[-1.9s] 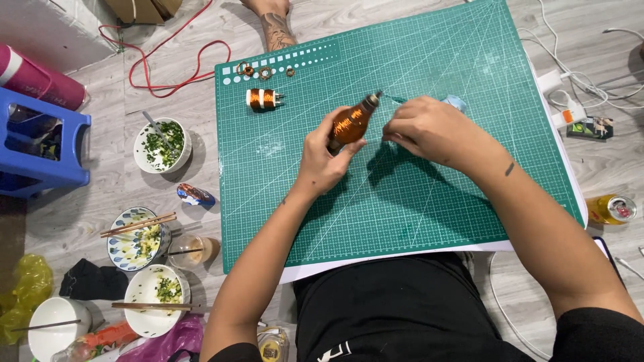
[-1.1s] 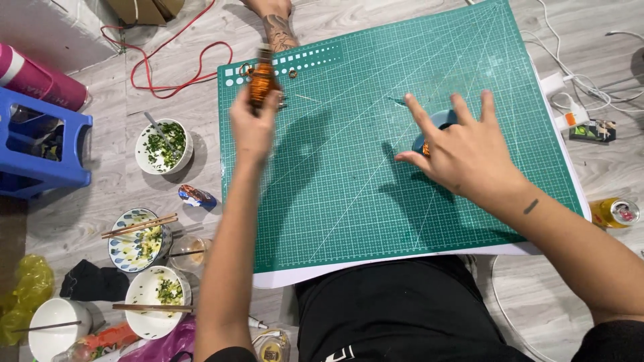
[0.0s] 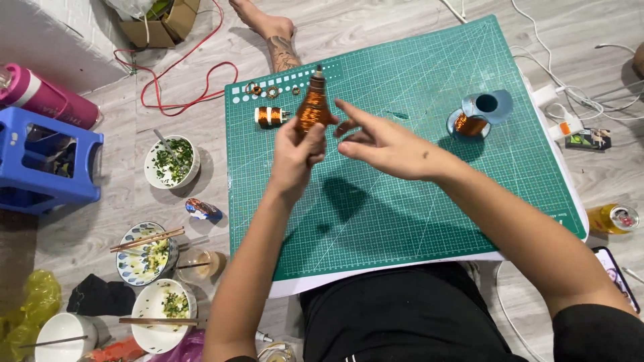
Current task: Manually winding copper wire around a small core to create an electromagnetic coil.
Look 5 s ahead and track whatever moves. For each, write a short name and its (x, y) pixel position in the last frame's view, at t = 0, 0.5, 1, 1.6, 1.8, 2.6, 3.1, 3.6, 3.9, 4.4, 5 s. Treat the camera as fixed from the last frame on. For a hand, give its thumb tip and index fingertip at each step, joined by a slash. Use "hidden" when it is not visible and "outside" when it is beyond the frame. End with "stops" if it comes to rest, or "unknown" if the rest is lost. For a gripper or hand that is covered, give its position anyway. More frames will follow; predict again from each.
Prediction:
bulb-shaped core wound with copper wire: (314, 109) (334, 121) (345, 133) (332, 130) (333, 133) (317, 131) (321, 129) (334, 133) (335, 133) (365, 167) (356, 156)
left hand: (323, 123)/(330, 118) (333, 127)/(340, 127) (362, 141)/(354, 128) (328, 134)/(342, 119) (329, 135)/(334, 105) (301, 129)/(327, 116) (308, 129)/(325, 119) (331, 135)/(341, 121) (347, 141)/(342, 125) (374, 183)/(368, 154) (359, 170)/(348, 142)
right hand: (344, 144)/(338, 100) (359, 134)/(354, 137) (369, 134)/(360, 137) (386, 112)/(376, 114) (391, 106)/(377, 106) (385, 123)/(374, 122) (364, 140)/(354, 140) (359, 140)/(351, 150) (366, 150)/(365, 155) (381, 148)/(362, 153) (380, 156)/(358, 150)

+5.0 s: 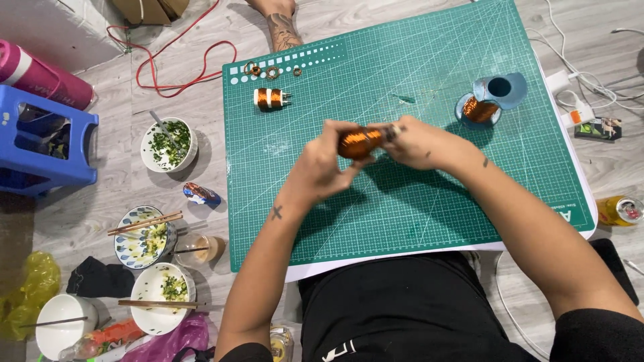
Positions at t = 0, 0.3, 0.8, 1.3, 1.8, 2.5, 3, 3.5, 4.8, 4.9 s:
bulb-shaped core wound with copper wire: (361, 142) (340, 127) (386, 164) (354, 139) (381, 161) (344, 135) (358, 151) (377, 158) (348, 140) (348, 139)
left hand: (364, 157)/(353, 126) (341, 141)/(332, 114) (375, 177)/(373, 149) (346, 157)/(341, 129) (377, 172)/(365, 159) (343, 152)/(330, 128) (353, 166)/(349, 141) (371, 173)/(359, 156) (353, 152)/(337, 130) (352, 152)/(337, 131)
right hand: (386, 142)/(362, 135) (373, 162)/(359, 163) (387, 121)/(368, 122) (371, 160)/(359, 160) (384, 127)/(364, 128) (372, 161)/(367, 166) (381, 143)/(366, 142) (385, 127)/(366, 131) (374, 144)/(379, 152) (374, 144)/(380, 152)

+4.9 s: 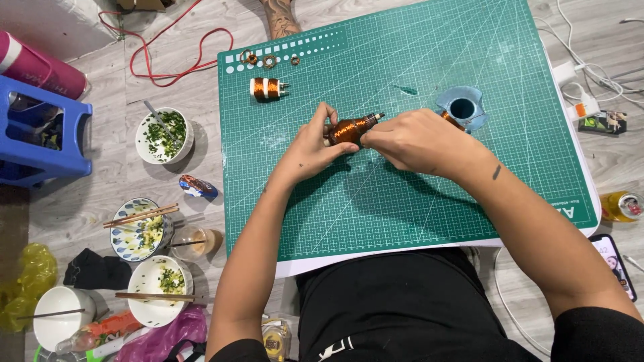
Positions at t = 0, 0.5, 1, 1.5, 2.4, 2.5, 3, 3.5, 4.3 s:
bulb-shaped core wound with copper wire: (349, 131) (356, 142) (377, 152) (361, 136) (180, 74) (158, 70) (7, 86) (288, 54) (316, 101)
blue spool of copper wire: (459, 113) (459, 113) (459, 113) (459, 113) (467, 124) (470, 123) (478, 110) outside outside
left hand: (353, 144)/(338, 122) (363, 159)/(350, 131) (370, 168)/(369, 136) (369, 153)/(365, 112) (203, 76)/(184, 62) (180, 75)/(159, 59) (35, 87)/(26, 83) (301, 56)/(299, 60) (328, 106)/(319, 93)
right hand: (376, 135)/(382, 144) (375, 132)/(383, 140) (383, 118)/(377, 123) (403, 131)/(384, 117) (428, 147)/(443, 75) (431, 147)/(447, 74) (442, 136)/(447, 79) (596, 229)/(597, 243) (494, 270)/(502, 264)

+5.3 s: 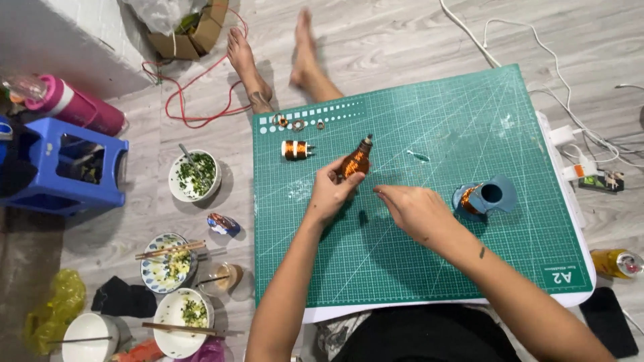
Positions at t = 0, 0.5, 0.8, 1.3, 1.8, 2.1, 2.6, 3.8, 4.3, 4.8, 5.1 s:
bulb-shaped core wound with copper wire: (355, 163) (367, 170) (383, 178) (376, 182) (370, 189) (393, 214) (356, 178) (372, 194) (376, 201) (368, 195) (385, 204)
left hand: (366, 176)/(358, 155) (370, 190)/(365, 156) (379, 197)/(376, 160) (372, 197)/(362, 169) (366, 203)/(365, 176) (380, 226)/(381, 197) (352, 194)/(346, 171) (363, 202)/(373, 175) (368, 206)/(367, 177) (358, 201)/(361, 175) (373, 209)/(369, 181)
right hand: (384, 195)/(378, 188) (406, 191)/(377, 183) (402, 156)/(382, 152) (389, 167)/(382, 174) (392, 180)/(386, 179) (397, 167)/(382, 170) (386, 215)/(378, 216) (400, 197)/(375, 194) (384, 184)/(373, 187) (387, 183)/(372, 177) (397, 186)/(381, 181)

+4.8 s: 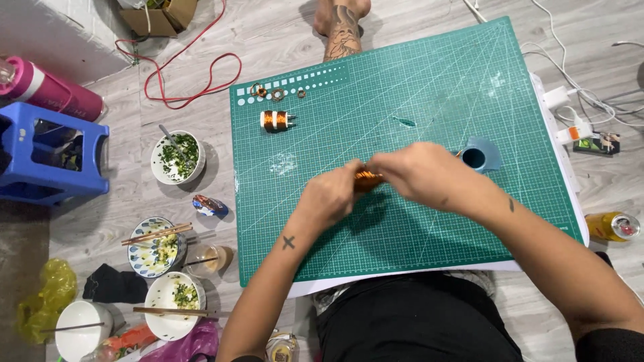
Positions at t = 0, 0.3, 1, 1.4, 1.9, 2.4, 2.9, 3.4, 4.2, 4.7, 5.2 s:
bulb-shaped core wound with copper wire: (367, 179) (383, 186) (372, 185) (378, 199) (350, 168) (194, 133) (96, 142) (117, 152) (100, 175) (117, 176) (114, 155)
blue spool of copper wire: (473, 159) (473, 159) hidden hidden (410, 178) (435, 167) (347, 144) (345, 136) (423, 96) (439, 113) (446, 114)
left hand: (358, 186)/(360, 159) (372, 193)/(366, 162) (359, 196)/(361, 170) (366, 206)/(373, 177) (367, 183)/(355, 149) (213, 138)/(207, 131) (115, 142)/(112, 140) (134, 159)/(131, 148) (110, 183)/(115, 175) (133, 185)/(136, 173) (127, 156)/(130, 158)
right hand: (386, 164)/(370, 160) (397, 168)/(380, 164) (380, 175)/(381, 178) (384, 173)/(377, 177) (393, 194)/(391, 164) (417, 190)/(415, 133) (377, 179)/(377, 125) (357, 149)/(350, 122) (441, 110)/(439, 83) (444, 114)/(436, 90) (425, 138)/(419, 81)

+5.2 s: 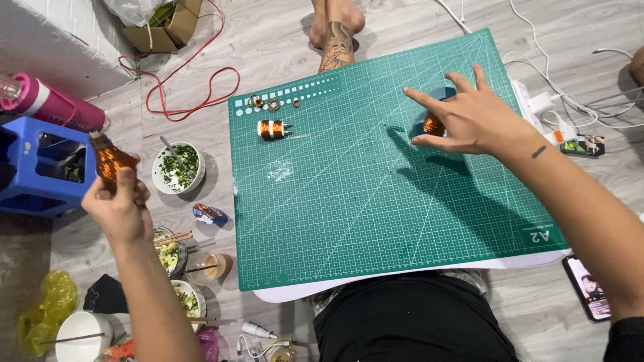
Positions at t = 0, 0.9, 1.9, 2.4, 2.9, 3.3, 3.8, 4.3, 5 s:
bulb-shaped core wound with copper wire: (113, 163) (225, 141) (364, 171) (371, 164) (399, 190) (373, 164) (377, 165) (400, 189) (387, 180)
blue spool of copper wire: (435, 118) (458, 102) stops
left hand: (126, 164)/(128, 166) (250, 156)/(236, 130) (364, 185)/(360, 152) (361, 182)/(355, 164) (377, 194)/(375, 188) (358, 174)/(355, 169) (363, 174)/(358, 169) (381, 187)/(380, 182) (367, 179)/(369, 175)
right hand: (415, 142)/(408, 87) (405, 112)/(408, 72) (391, 163)/(370, 164) (394, 185)/(389, 182) (393, 146)/(378, 142) (397, 201)/(384, 197) (394, 184)/(388, 185) (397, 144)/(383, 140) (385, 134)/(373, 136)

